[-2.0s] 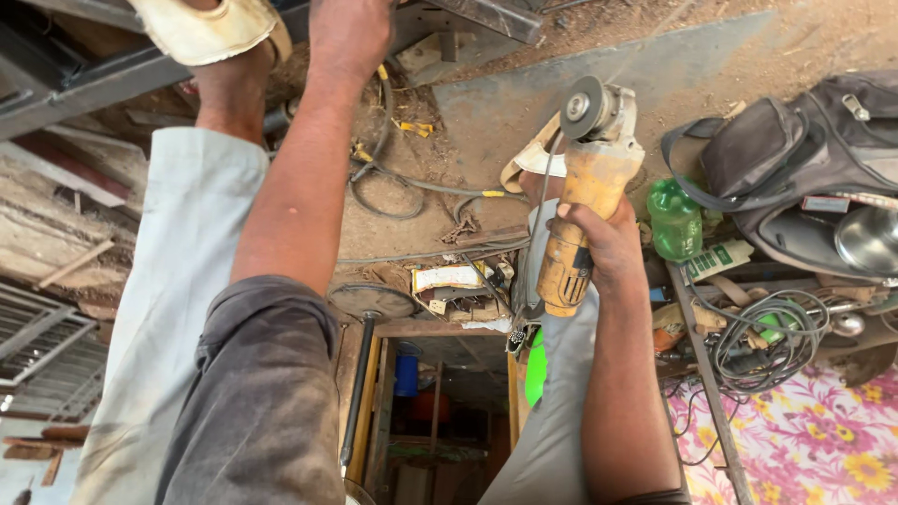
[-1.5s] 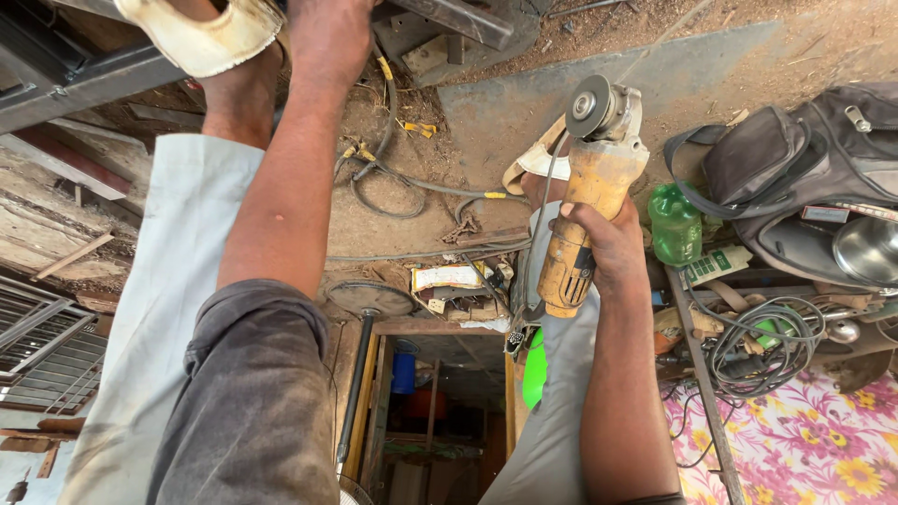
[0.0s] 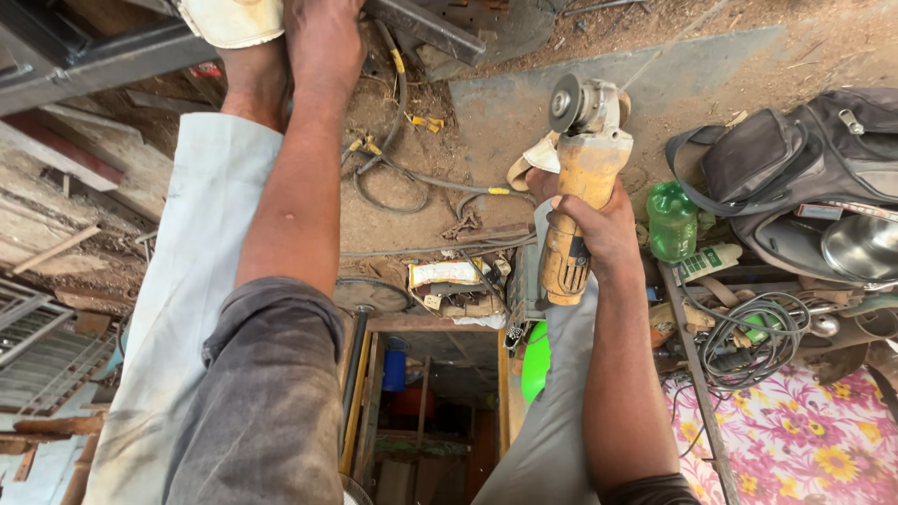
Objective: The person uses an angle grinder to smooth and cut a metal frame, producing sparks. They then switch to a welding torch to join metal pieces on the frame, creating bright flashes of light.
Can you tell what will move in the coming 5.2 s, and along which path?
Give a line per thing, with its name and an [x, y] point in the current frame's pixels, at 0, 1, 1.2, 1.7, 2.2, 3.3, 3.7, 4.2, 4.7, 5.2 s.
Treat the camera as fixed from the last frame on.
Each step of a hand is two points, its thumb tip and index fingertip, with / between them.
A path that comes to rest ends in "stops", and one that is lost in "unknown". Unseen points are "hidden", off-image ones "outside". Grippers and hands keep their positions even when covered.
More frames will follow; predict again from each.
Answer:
yellow angle grinder: [585, 180] [521, 171] [491, 156] [482, 151] [477, 147] stops
dark square metal tube: [414, 18] [354, 34] stops
left hand: [340, 14]/[345, 0] [480, 234]/[447, 188] [530, 262]/[476, 200] [513, 210]/[467, 186] [511, 207]/[462, 182] [510, 205]/[463, 180] stops
right hand: [563, 201]/[571, 175] [499, 196]/[536, 156] [473, 185]/[512, 152] [461, 176]/[497, 146] [460, 174]/[497, 144] [453, 168]/[494, 141] [451, 168]/[492, 142] [450, 164]/[491, 138] [458, 167]/[502, 141] [456, 167]/[499, 142]

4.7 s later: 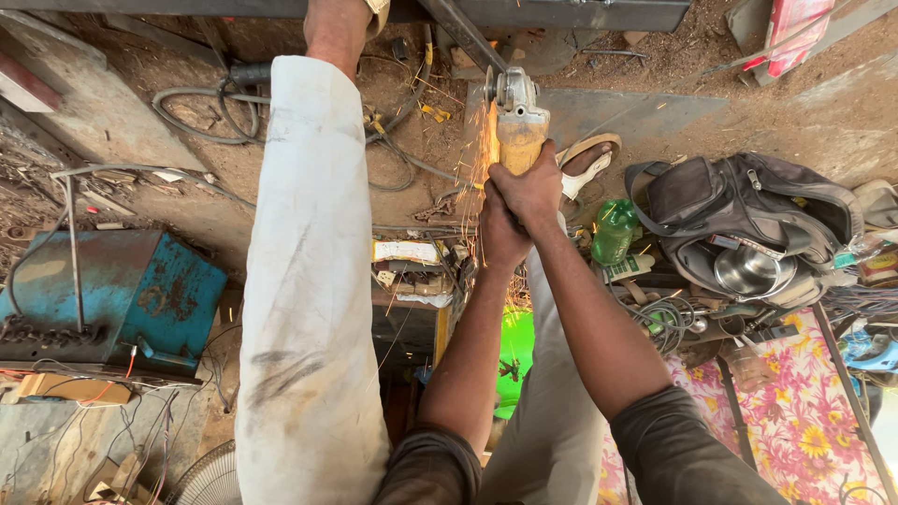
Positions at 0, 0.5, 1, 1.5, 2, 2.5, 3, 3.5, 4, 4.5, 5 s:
yellow angle grinder: [521, 146] [520, 148] [520, 149] [516, 147] [516, 146] [516, 139] [519, 144] [516, 146] [517, 150] [516, 152] [538, 195]
left hand: [547, 211]/[506, 181] [548, 211]/[505, 177] [548, 212]/[506, 182] [545, 211]/[504, 180] [546, 211]/[503, 178] [545, 209]/[502, 169] [544, 214]/[503, 181] [542, 211]/[504, 178] [543, 218]/[503, 190] [538, 221]/[497, 189] [534, 264]/[513, 222]
right hand: [497, 169]/[537, 152] [496, 168]/[535, 153] [495, 170]/[534, 153] [493, 166]/[533, 150] [493, 164]/[531, 146] [491, 159]/[528, 142] [493, 167]/[535, 149] [491, 166]/[534, 148] [493, 170]/[534, 154] [491, 173]/[533, 160] [513, 212]/[544, 193]

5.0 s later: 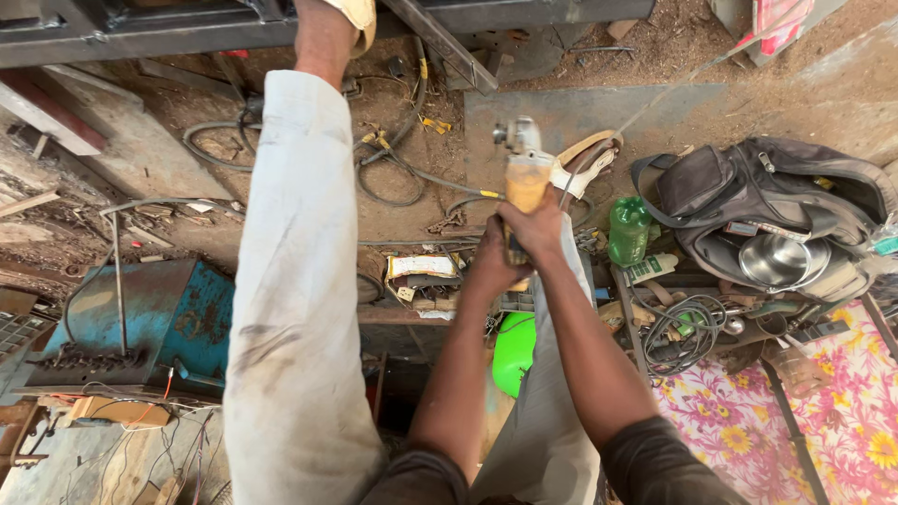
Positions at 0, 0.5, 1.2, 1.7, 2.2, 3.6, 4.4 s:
yellow angle grinder: [526, 185] [579, 203] [572, 188] [574, 180] [513, 166] [491, 141] [489, 138]
dark square metal tube: [428, 31] [482, 44] [487, 58] [486, 37] [464, 13] stops
left hand: [527, 254]/[504, 214] [436, 16]/[421, 33] [420, 23]/[421, 30] [421, 26]/[412, 27] [498, 217]/[477, 174] [481, 172]/[473, 149] [483, 162]/[475, 147]
right hand: [502, 204]/[533, 184] [553, 216]/[577, 188] [547, 203]/[574, 178] [547, 194]/[581, 169] [484, 167]/[525, 157] [465, 142]/[497, 131] [465, 137]/[494, 125]

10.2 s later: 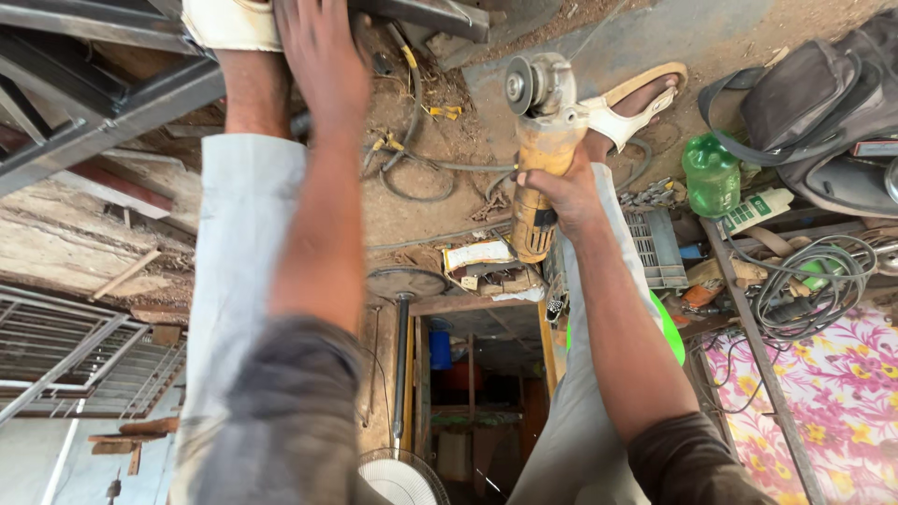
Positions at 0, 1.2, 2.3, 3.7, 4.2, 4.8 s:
yellow angle grinder: [544, 154] [497, 121] stops
dark square metal tube: [400, 7] [345, 4] stops
left hand: [361, 23]/outside [512, 201]/[458, 143] [513, 199]/[459, 143] stops
right hand: [523, 177]/[540, 135] [470, 141]/[484, 116] [469, 141]/[480, 117] stops

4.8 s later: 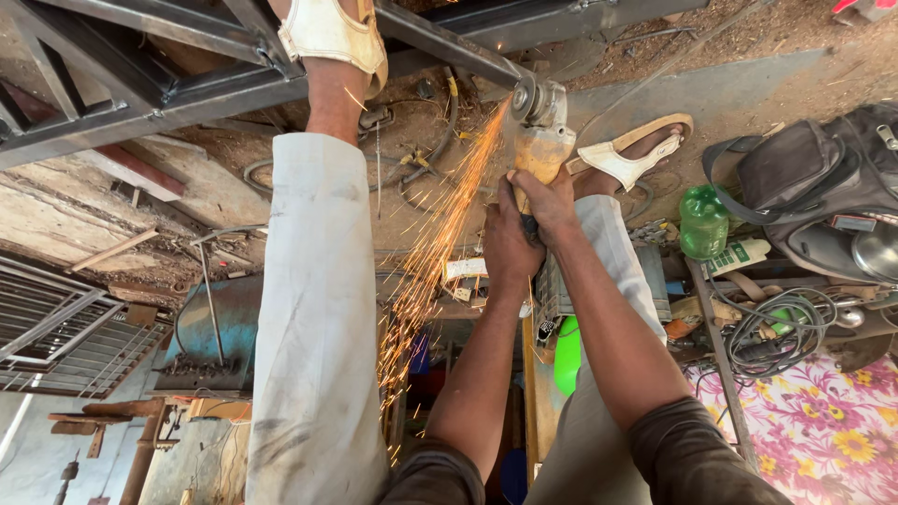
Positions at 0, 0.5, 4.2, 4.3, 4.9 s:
yellow angle grinder: [540, 159] [539, 160] [600, 193] [583, 189] [543, 144]
dark square metal tube: [436, 41] [436, 41] hidden [515, 34] [515, 34]
right hand: [515, 175]/[522, 157] [512, 176]/[522, 158] [582, 198]/[582, 181] [564, 196]/[563, 183] [522, 151]/[515, 144]

